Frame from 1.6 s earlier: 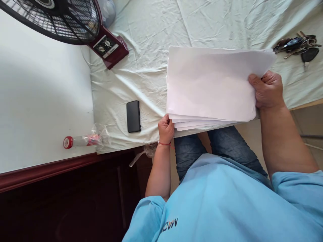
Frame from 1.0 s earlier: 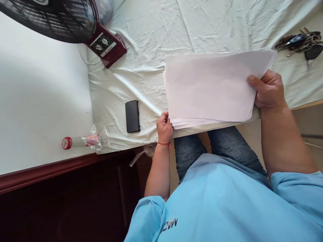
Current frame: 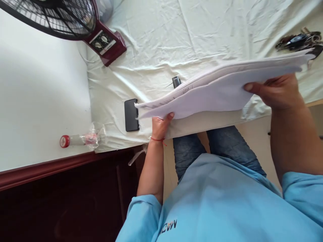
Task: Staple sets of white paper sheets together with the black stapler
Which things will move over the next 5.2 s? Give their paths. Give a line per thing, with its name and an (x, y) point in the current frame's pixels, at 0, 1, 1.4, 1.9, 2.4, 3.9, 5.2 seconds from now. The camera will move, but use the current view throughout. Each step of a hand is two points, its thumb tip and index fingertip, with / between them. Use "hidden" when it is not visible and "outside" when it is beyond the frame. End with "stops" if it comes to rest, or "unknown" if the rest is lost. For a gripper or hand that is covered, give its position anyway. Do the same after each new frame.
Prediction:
stack of white paper sheets: (216, 89) (224, 104) (225, 114) (228, 112) (227, 110) (224, 105) (205, 91)
left hand: (173, 112)/(171, 109) (175, 109)/(177, 112) (179, 105)/(180, 106) (181, 108)/(183, 110) (178, 102)/(178, 102) (157, 113)/(168, 109) (172, 115)/(169, 124)

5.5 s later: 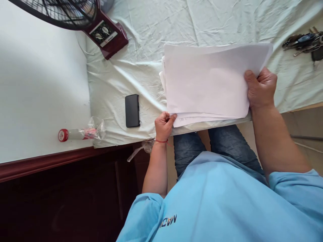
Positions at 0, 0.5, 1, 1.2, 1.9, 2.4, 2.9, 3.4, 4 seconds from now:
left hand: (177, 114)/(173, 118) (177, 116)/(174, 117) (174, 115)/(173, 117) (178, 115)/(176, 115) (160, 111)/(170, 116) (171, 110)/(169, 121) (163, 109)/(168, 119) (165, 105)/(164, 112) (171, 109)/(165, 104)
right hand: (244, 71)/(244, 70) (245, 71)/(244, 69) (246, 72)/(244, 69) (246, 73)/(245, 68) (246, 73)/(243, 71) (244, 73)/(241, 72) (244, 74)/(242, 72) (242, 80)/(244, 64) (234, 87)/(242, 76)

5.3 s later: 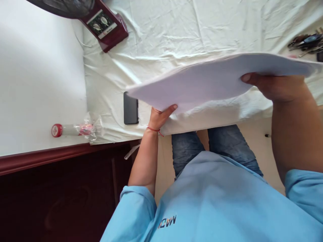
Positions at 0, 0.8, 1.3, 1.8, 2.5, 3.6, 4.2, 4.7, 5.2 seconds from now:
stack of white paper sheets: (212, 82) (224, 101) (227, 110) (233, 111) (231, 109) (238, 114) (214, 96) (210, 97) (205, 93)
black stapler: hidden (184, 80) (184, 80) (184, 80) (184, 80) (184, 83) (183, 72) (183, 72) hidden
left hand: (177, 106)/(172, 98) (174, 103)/(173, 105) (180, 99)/(179, 98) (181, 101)/(185, 100) (179, 96)/(181, 96) (178, 102)/(182, 92) (171, 112)/(172, 105) (177, 115)/(174, 114) (169, 110)/(165, 119)
right hand: (239, 80)/(249, 70) (241, 90)/(243, 86) (240, 101)/(245, 102) (245, 99)/(248, 101) (251, 91)/(250, 93) (259, 94)/(259, 95) (239, 76)/(237, 80) (238, 81)/(237, 85) (237, 84)/(239, 83)

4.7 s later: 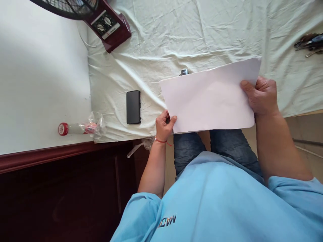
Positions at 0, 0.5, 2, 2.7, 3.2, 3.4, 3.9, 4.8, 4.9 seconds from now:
stack of white paper sheets: (211, 98) (207, 94) (210, 83) (213, 80) (213, 80) (212, 80) (211, 82) (213, 76) (213, 78)
left hand: (178, 116)/(175, 115) (170, 111)/(166, 120) (178, 116)/(176, 114) (177, 115)/(174, 117) (165, 113)/(170, 119) (169, 111)/(171, 116) (168, 110)/(167, 121) (177, 114)/(177, 113) (176, 113)/(176, 115)
right hand: (240, 83)/(239, 86) (239, 85)/(241, 84) (249, 77)/(247, 85) (251, 76)/(258, 89) (253, 76)/(252, 86) (252, 76)/(249, 84) (249, 78)/(244, 82) (255, 74)/(249, 83) (254, 75)/(249, 83)

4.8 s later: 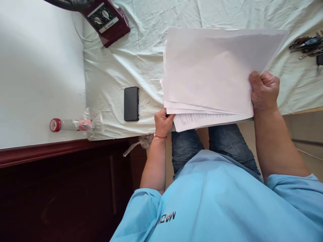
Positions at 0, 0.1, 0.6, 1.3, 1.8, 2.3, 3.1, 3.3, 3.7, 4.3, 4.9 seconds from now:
stack of white paper sheets: (213, 74) (213, 75) (214, 73) (213, 74) (211, 77) (208, 55) (216, 75) (214, 69) (217, 80) (214, 95) (216, 79)
left hand: (177, 111)/(176, 111) (175, 110)/(175, 112) (178, 114)/(175, 111) (175, 109)/(173, 110) (173, 107)/(171, 111) (165, 101)/(161, 98) (174, 109)/(170, 102) (165, 102)/(161, 94) (171, 101)/(167, 93) (174, 105)/(172, 99) (175, 99)/(175, 95)
right hand: (254, 72)/(248, 81) (253, 73)/(248, 82) (255, 71)/(252, 84) (253, 72)/(249, 82) (247, 76)/(246, 78) (248, 75)/(254, 58) (247, 71)/(249, 69) (265, 66)/(260, 68) (241, 81)/(247, 70) (233, 92)/(241, 81) (242, 82)/(244, 71)

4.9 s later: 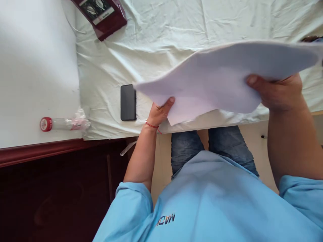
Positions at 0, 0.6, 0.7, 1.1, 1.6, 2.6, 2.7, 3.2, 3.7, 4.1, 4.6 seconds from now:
stack of white paper sheets: (220, 81) (226, 111) (226, 113) (231, 115) (230, 112) (236, 111) (237, 112) (243, 125) (221, 102) stops
black stapler: (186, 79) (186, 79) (186, 79) (186, 79) (186, 79) (184, 79) (186, 81) (183, 70) stops
left hand: (175, 99)/(176, 95) (178, 97)/(175, 97) (180, 96)/(176, 91) (182, 101)/(185, 102) (179, 95)/(182, 93) (184, 95)/(193, 86) (182, 96)/(193, 86) (171, 112)/(168, 102) (167, 116)/(170, 109) stops
right hand: (247, 84)/(249, 72) (246, 97)/(248, 100) (246, 99)/(248, 101) (250, 98)/(252, 103) (254, 95)/(250, 96) (260, 96)/(257, 95) (260, 96)/(256, 96) (265, 105)/(261, 103) (250, 86)/(250, 87) (252, 88)/(250, 86) (253, 87)/(252, 86)

